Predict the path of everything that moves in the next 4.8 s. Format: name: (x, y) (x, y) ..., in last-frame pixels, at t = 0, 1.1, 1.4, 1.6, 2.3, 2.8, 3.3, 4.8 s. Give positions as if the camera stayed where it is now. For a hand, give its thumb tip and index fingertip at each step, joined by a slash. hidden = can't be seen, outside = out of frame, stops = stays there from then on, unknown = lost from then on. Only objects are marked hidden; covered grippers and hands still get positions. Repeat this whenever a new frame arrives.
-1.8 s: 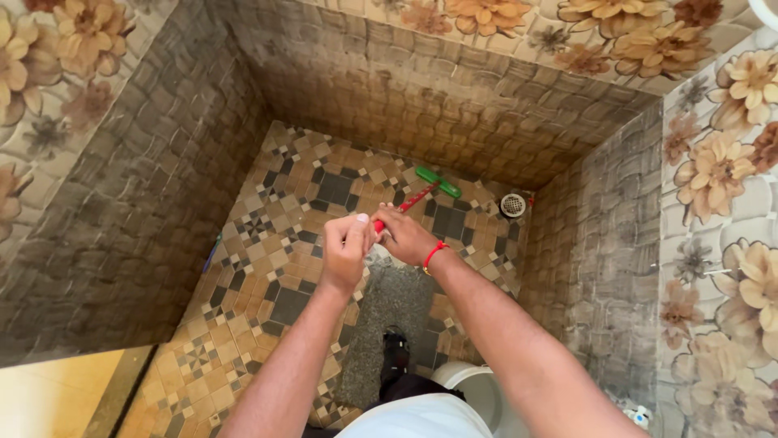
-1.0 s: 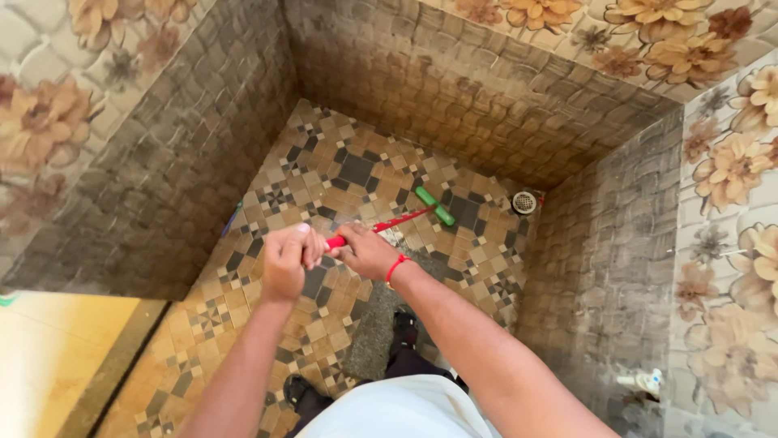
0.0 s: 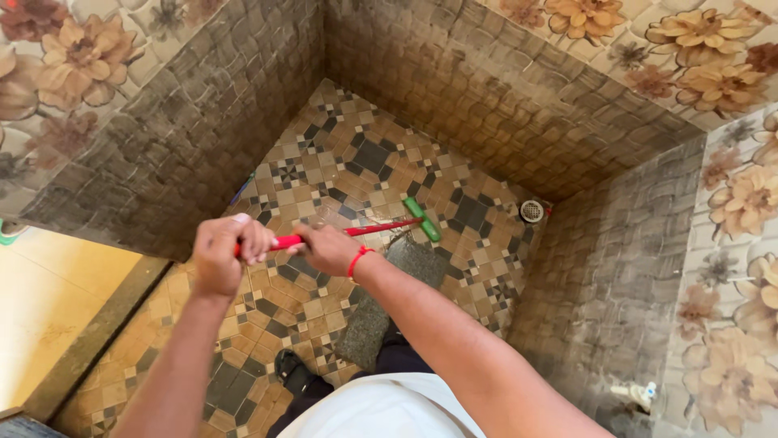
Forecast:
floor squeegee with red handle and green head: (357, 231) (454, 183) (388, 197) (355, 213) (327, 232) (401, 163) (445, 126) (349, 228)
left hand: (239, 217)/(243, 255) (391, 172)/(396, 204) (303, 181)/(309, 218) (252, 214)/(256, 225) (261, 267)/(272, 284) (373, 182)/(377, 194) (442, 138)/(438, 151) (312, 271)/(296, 239)
right hand: (289, 248)/(299, 237) (399, 214)/(402, 197) (330, 228)/(335, 216) (288, 235)/(302, 232) (287, 271)/(296, 266) (368, 207)/(372, 201) (415, 169)/(419, 165) (316, 261)/(317, 254)

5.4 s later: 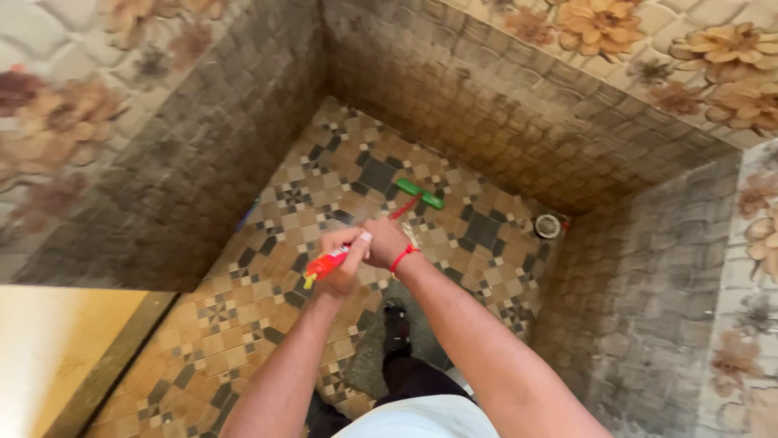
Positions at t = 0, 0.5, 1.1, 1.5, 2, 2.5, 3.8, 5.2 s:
floor squeegee with red handle and green head: (394, 217) (418, 187) (336, 257) (309, 287) (346, 264) (433, 214) (497, 149) (368, 296)
left hand: (367, 239)/(366, 254) (379, 197)/(374, 217) (269, 286)/(272, 304) (235, 318)/(245, 330) (290, 289)/(287, 307) (396, 230)/(390, 245) (482, 157)/(474, 174) (318, 313)/(309, 328)
right hand: (357, 250)/(361, 243) (375, 212)/(367, 204) (286, 283)/(279, 275) (264, 306)/(261, 300) (299, 282)/(297, 277) (391, 234)/(385, 230) (459, 171)/(457, 163) (317, 304)/(320, 293)

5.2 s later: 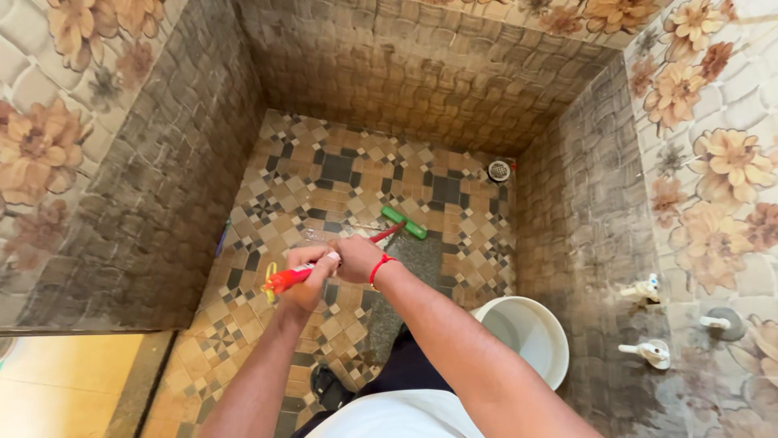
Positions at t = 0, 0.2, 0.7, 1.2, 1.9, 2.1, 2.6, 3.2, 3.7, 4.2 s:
floor squeegee with red handle and green head: (373, 240) (386, 232) (447, 181) (494, 137) (435, 176) (396, 205) (358, 237) (374, 232) (423, 202) (466, 143)
left hand: (333, 258)/(331, 275) (357, 255)/(350, 269) (443, 199)/(429, 211) (511, 151)/(500, 159) (450, 195)/(432, 204) (391, 215)/(387, 223) (329, 252)/(325, 269) (352, 251)/(341, 264) (404, 208)/(395, 222) (471, 151)/(458, 164)
right hand: (332, 267)/(332, 257) (350, 263)/(351, 254) (414, 216)/(416, 212) (467, 175)/(465, 173) (409, 212)/(410, 209) (365, 243)/(367, 238) (325, 269)/(324, 266) (343, 267)/(341, 260) (388, 233)/(387, 229) (437, 184)/(438, 178)

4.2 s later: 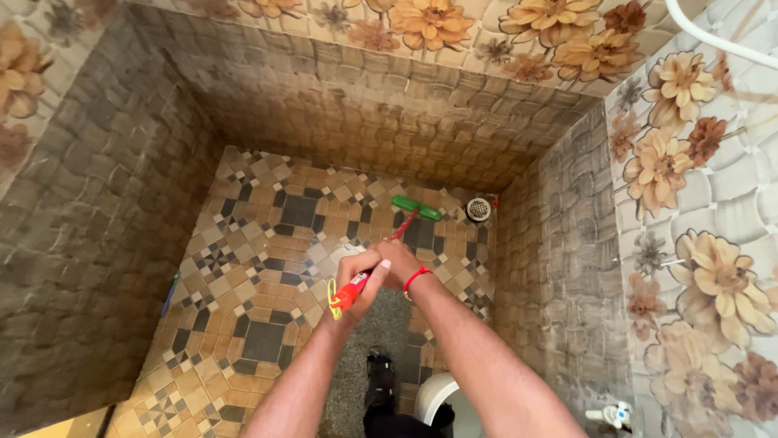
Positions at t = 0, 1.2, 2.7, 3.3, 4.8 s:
floor squeegee with red handle and green head: (396, 236) (314, 305) (343, 300) (411, 238) (266, 356)
left hand: (388, 264)/(373, 277) (268, 329)/(266, 339) (279, 342)/(271, 362) (398, 266)/(393, 274) (147, 428)/outside
right hand: (370, 270)/(372, 262) (279, 323)/(274, 316) (314, 321)/(312, 316) (390, 268)/(388, 257) (235, 370)/(241, 360)

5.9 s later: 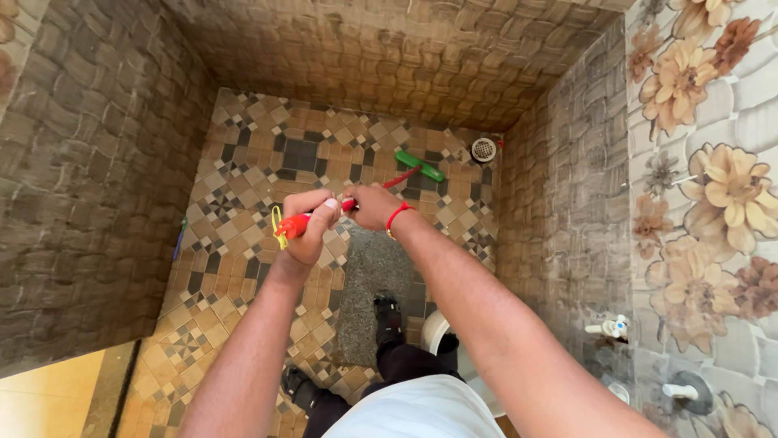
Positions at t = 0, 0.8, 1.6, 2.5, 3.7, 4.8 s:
floor squeegee with red handle and green head: (387, 185) (259, 293) (301, 238) (391, 130) (326, 264) (458, 168)
left hand: (331, 203)/(328, 224) (144, 344)/(149, 369) (246, 289)/(245, 303) (360, 150)/(360, 167) (260, 296)/(262, 307) (440, 190)/(439, 194)
right hand: (348, 210)/(345, 201) (221, 311)/(227, 302) (287, 268)/(283, 261) (370, 171)/(365, 164) (289, 284)/(296, 274) (425, 197)/(425, 191)

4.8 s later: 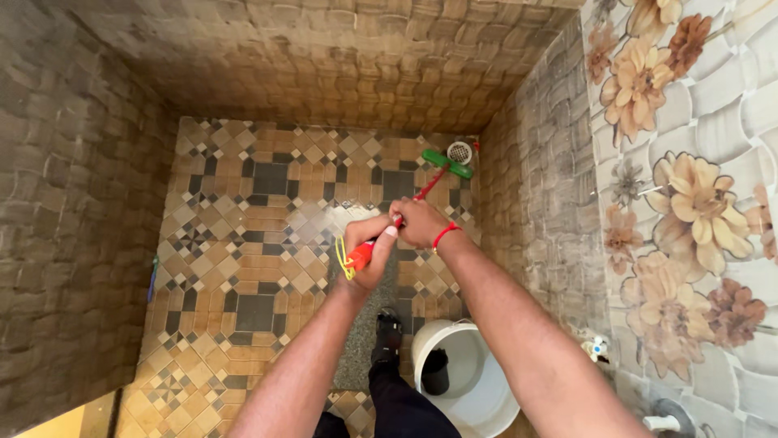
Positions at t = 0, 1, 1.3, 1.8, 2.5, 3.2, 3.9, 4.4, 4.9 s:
floor squeegee with red handle and green head: (419, 197) (319, 293) (269, 325) (266, 335) (353, 255) (409, 183) (363, 248) (269, 319) (249, 339)
left hand: (391, 230)/(392, 233) (276, 349)/(275, 352) (201, 384)/(213, 380) (193, 407)/(201, 407) (320, 309)/(315, 314) (394, 220)/(392, 225) (329, 301)/(330, 302) (227, 400)/(213, 408) (194, 415)/(189, 423)
right hand: (394, 224)/(394, 218) (309, 312)/(307, 299) (249, 343)/(255, 326) (254, 354)/(253, 344) (336, 284)/(337, 274) (395, 220)/(393, 212) (343, 277)/(342, 270) (272, 341)/(274, 328) (246, 360)/(246, 345)

